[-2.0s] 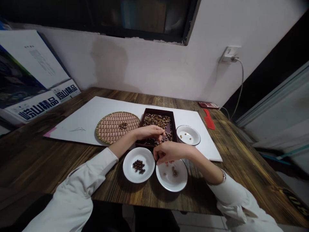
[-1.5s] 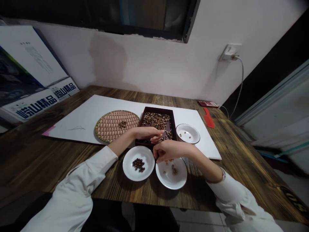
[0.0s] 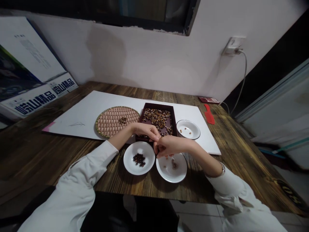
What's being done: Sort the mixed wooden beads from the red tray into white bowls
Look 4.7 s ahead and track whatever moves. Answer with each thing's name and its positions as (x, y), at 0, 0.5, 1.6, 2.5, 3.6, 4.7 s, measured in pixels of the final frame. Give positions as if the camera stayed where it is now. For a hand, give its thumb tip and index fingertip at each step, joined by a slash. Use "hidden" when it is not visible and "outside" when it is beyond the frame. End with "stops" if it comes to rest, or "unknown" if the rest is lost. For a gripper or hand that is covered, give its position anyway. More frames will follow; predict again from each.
left hand: (158, 142)/(153, 146) (159, 141)/(155, 147) (160, 141)/(156, 147) (166, 131)/(164, 136) (161, 136)/(163, 135) (161, 133)/(161, 134)

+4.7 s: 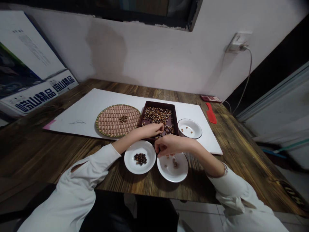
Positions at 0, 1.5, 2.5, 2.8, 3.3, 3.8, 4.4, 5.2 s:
left hand: (162, 132)/(162, 133) (163, 130)/(161, 133) (162, 132)/(163, 132) (162, 129)/(163, 130) (162, 125)/(163, 125) (161, 117)/(164, 117) (162, 123)/(169, 119) (166, 128)/(170, 123)
right hand: (160, 158)/(159, 154) (160, 158)/(159, 155) (160, 134)/(161, 138) (160, 133)/(161, 137) (159, 128)/(159, 134) (158, 122)/(157, 130) (160, 119)/(160, 126) (174, 113)/(176, 117)

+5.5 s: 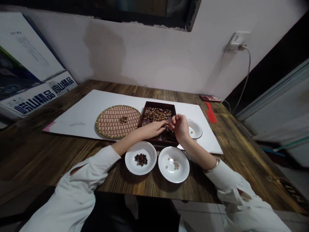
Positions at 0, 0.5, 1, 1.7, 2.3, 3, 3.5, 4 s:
left hand: (166, 129)/(170, 127) (166, 130)/(169, 129) (165, 131)/(168, 131) (165, 131)/(168, 132) (165, 132)/(168, 132) (165, 132)/(168, 131) (165, 132)/(168, 122) (160, 132)/(161, 121)
right hand: (177, 116)/(179, 119) (182, 117)/(183, 119) (182, 118)/(184, 120) (183, 116)/(184, 118) (189, 114)/(185, 115) (186, 114)/(183, 117) stops

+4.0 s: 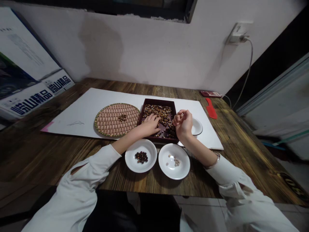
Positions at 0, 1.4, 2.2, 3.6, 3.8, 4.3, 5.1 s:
left hand: (159, 129)/(161, 118) (158, 129)/(161, 129) (161, 129)/(162, 130) (162, 131)/(167, 128) (164, 130)/(167, 127) (169, 126)/(166, 125) (168, 124)/(167, 125)
right hand: (186, 109)/(181, 114) (181, 110)/(179, 114) (180, 111)/(178, 114) (180, 110)/(177, 115) (179, 110)/(177, 115) stops

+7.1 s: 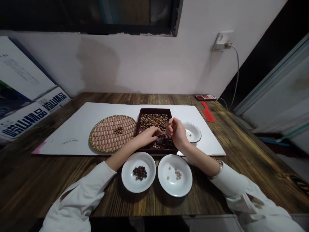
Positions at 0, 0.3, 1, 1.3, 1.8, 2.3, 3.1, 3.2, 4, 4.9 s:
left hand: (156, 137)/(161, 135) (155, 138)/(162, 134) (156, 139)/(159, 139) (158, 140)/(159, 140) (161, 138)/(159, 138) (159, 138)/(160, 139) (164, 131)/(165, 134) (164, 131)/(165, 134) (158, 126)/(157, 134) (153, 141)/(154, 145)

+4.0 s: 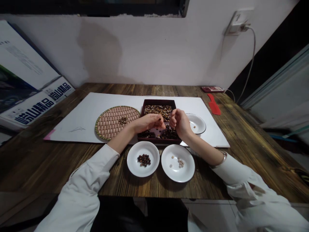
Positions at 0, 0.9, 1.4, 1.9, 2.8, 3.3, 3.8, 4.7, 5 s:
dark brown wooden bead: hidden hidden hidden hidden hidden (154, 143) (180, 161) stops
left hand: (163, 116)/(161, 124) (157, 130)/(158, 134) (156, 138)/(156, 140) (155, 140)/(155, 144) (150, 145)/(152, 145) (150, 145)/(152, 144) (151, 145)/(154, 145) (174, 146)/(175, 148) (180, 150)/(183, 153)

